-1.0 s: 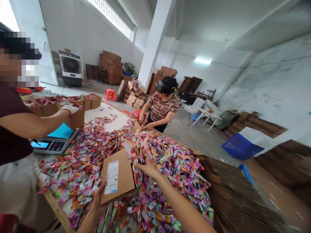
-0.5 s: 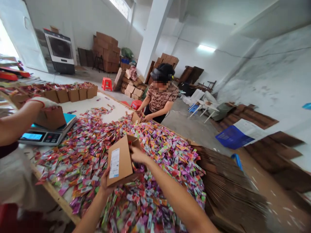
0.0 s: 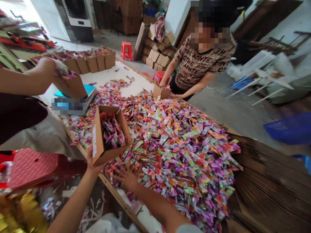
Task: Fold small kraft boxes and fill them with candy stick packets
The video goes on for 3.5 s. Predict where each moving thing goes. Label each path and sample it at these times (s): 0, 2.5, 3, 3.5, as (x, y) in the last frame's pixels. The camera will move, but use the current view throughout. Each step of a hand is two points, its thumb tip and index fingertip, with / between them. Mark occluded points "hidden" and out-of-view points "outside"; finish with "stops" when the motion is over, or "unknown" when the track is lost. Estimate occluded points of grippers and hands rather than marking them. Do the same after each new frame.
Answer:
small kraft box with white label: hidden (126, 140) (119, 132) (96, 134)
right hand: (121, 182)/(112, 176) (132, 138)/(130, 135) unknown

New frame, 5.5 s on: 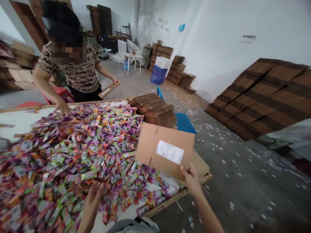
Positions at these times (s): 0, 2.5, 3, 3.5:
small kraft box with white label: (165, 151) (132, 202) (98, 204) outside
left hand: (100, 183)/(99, 180) (125, 201)/(124, 183) outside/(87, 208) outside
right hand: (174, 167)/(174, 162) (139, 190)/(140, 186) (105, 165)/(110, 158) (110, 187)/(97, 186)

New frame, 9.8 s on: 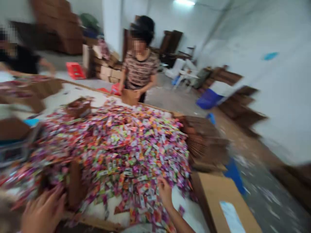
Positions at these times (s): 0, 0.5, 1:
small kraft box with white label: (226, 206) (239, 208) (252, 210)

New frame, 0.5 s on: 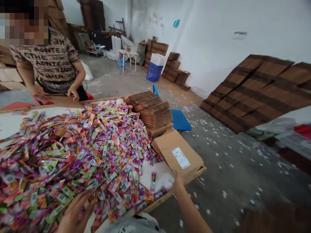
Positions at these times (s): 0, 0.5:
small kraft box with white label: (172, 156) (179, 151)

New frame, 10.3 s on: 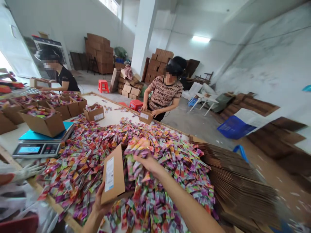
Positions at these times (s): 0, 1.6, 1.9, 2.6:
small kraft box with white label: (117, 175) (94, 186) (92, 180) (76, 190)
handful of candy stick packets: (138, 149) (100, 180) (96, 178) hidden
left hand: (108, 184)/(112, 180) (82, 196)/(85, 199) unknown
right hand: (137, 155)/(139, 149) (125, 150)/(126, 148) (100, 177)/(101, 178) (87, 195)/(87, 197)

